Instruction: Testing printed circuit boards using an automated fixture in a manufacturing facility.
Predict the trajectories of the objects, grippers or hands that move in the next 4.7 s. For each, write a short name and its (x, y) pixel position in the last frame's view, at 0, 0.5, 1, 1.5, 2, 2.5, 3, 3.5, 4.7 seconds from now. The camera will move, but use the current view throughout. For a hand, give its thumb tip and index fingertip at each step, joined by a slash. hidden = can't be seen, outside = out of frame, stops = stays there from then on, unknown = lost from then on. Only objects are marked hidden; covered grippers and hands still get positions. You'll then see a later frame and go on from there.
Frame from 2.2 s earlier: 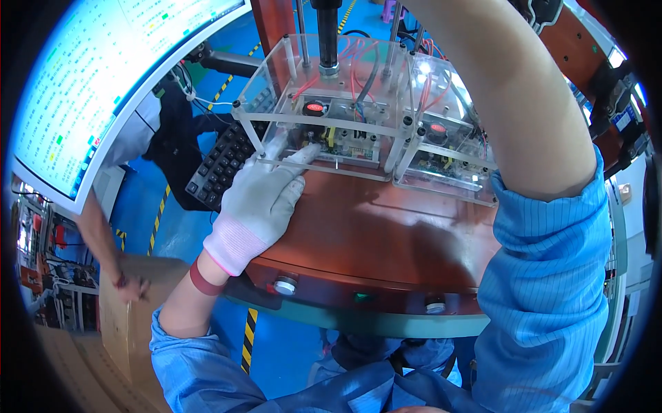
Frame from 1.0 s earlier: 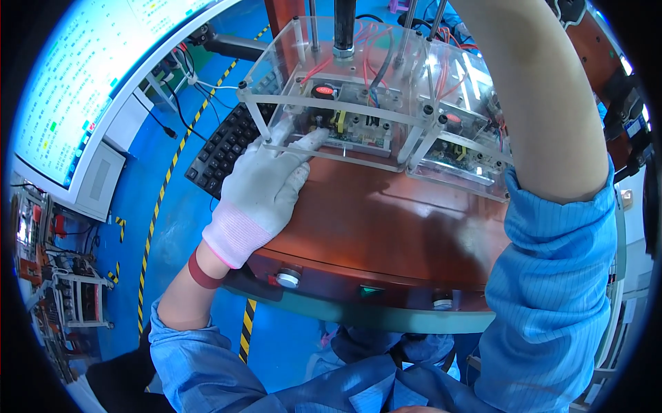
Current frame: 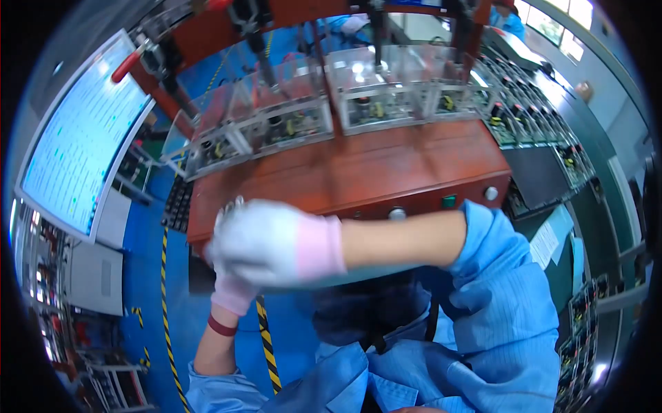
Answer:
left hand: (214, 230)/(241, 208) (438, 263)/(443, 254) (470, 259)/(474, 254) (475, 261)/(479, 258) (467, 258)/(476, 256) stops
right hand: (242, 266)/(216, 254) (408, 302)/(397, 296) (401, 296)/(390, 290) (420, 307)/(407, 302) (430, 288)/(417, 277) stops

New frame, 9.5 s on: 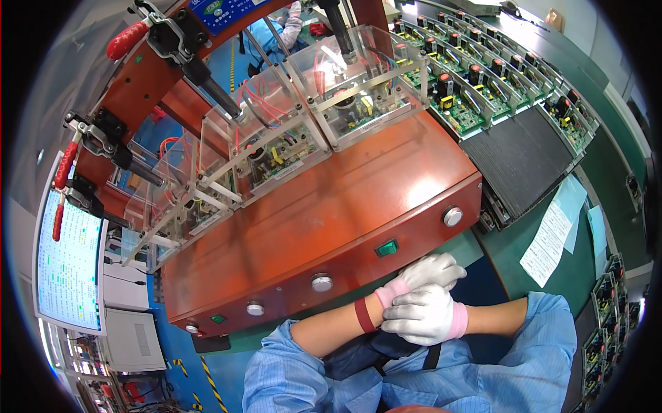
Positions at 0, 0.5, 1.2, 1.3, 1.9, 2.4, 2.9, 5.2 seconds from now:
left hand: (451, 274)/(460, 272) (450, 273)/(460, 271) (460, 274)/(466, 268) (459, 274)/(465, 268) (462, 276)/(467, 270) (460, 274)/(465, 268) (405, 289)/(397, 282) (396, 296)/(385, 289)
right hand: (399, 331)/(382, 322) (399, 331)/(382, 321) (380, 349)/(377, 338) (381, 353)/(378, 341) (369, 366)/(378, 353) (394, 339)/(386, 331) unknown

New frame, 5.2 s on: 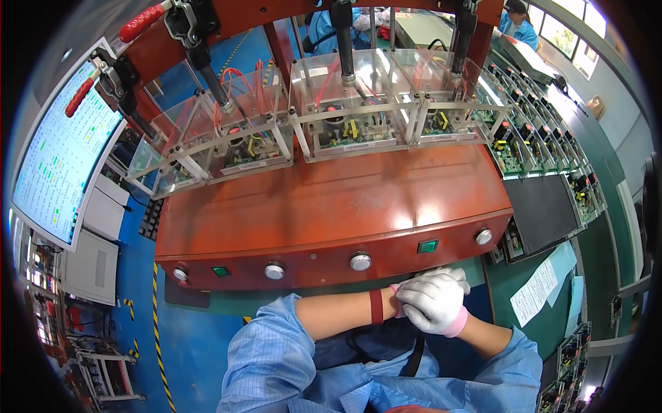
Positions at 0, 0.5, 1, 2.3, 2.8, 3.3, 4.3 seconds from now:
left hand: (401, 298)/(396, 289) (404, 298)/(399, 289) (407, 302)/(404, 294) (409, 294)/(410, 294) (401, 312)/(392, 311) (398, 328)/(389, 332) (430, 302)/(432, 308)

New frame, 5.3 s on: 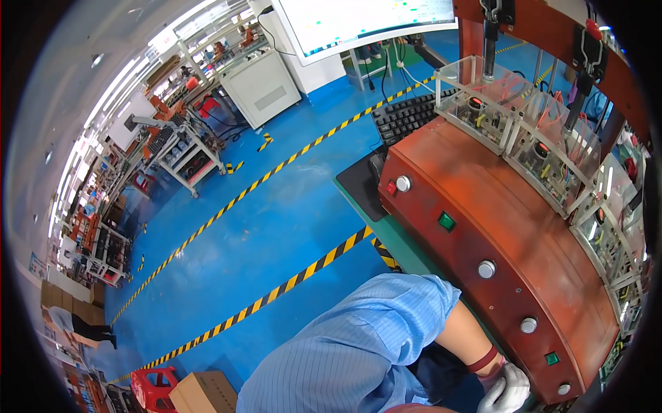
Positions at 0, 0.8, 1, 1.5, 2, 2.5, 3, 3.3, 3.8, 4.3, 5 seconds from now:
green circuit board in metal frame: (606, 237) (606, 237) (606, 237) (606, 237) (606, 237) (606, 237) (606, 237) (606, 237) (594, 233) (577, 282) hidden
clear acrylic press cover: (619, 206) (619, 206) (619, 206) (619, 206) (619, 206) (619, 206) (619, 206) (627, 201) (622, 194) (633, 195) (633, 195)
left hand: (487, 395)/(486, 398) (486, 387)/(486, 386) (488, 382)/(488, 380) (498, 374)/(499, 373) (502, 381)/(507, 381) (479, 343)/(501, 336) (549, 352)/(581, 327) (555, 360)/(585, 333) (564, 297)/(578, 258) (532, 340)/(563, 307) outside/(475, 411)
right hand: (504, 375)/(506, 366) (506, 375)/(507, 366) (502, 376)/(506, 366) (506, 372)/(512, 360) (493, 373)/(500, 361) (574, 338)/(602, 309) unknown

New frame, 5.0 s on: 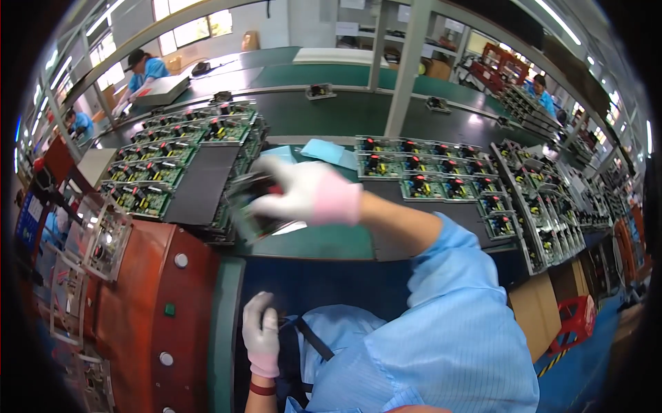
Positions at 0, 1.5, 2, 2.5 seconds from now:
green circuit board in metal frame: (232, 128) (242, 118) (238, 122) (131, 320)
left hand: (276, 314)/(271, 299) (232, 293)/(245, 277) (206, 328)/(192, 306) (189, 353)/(150, 330)
right hand: (258, 211)/(267, 180) (252, 119)/(256, 112) (253, 121)/(253, 122) (136, 279)/(136, 279)

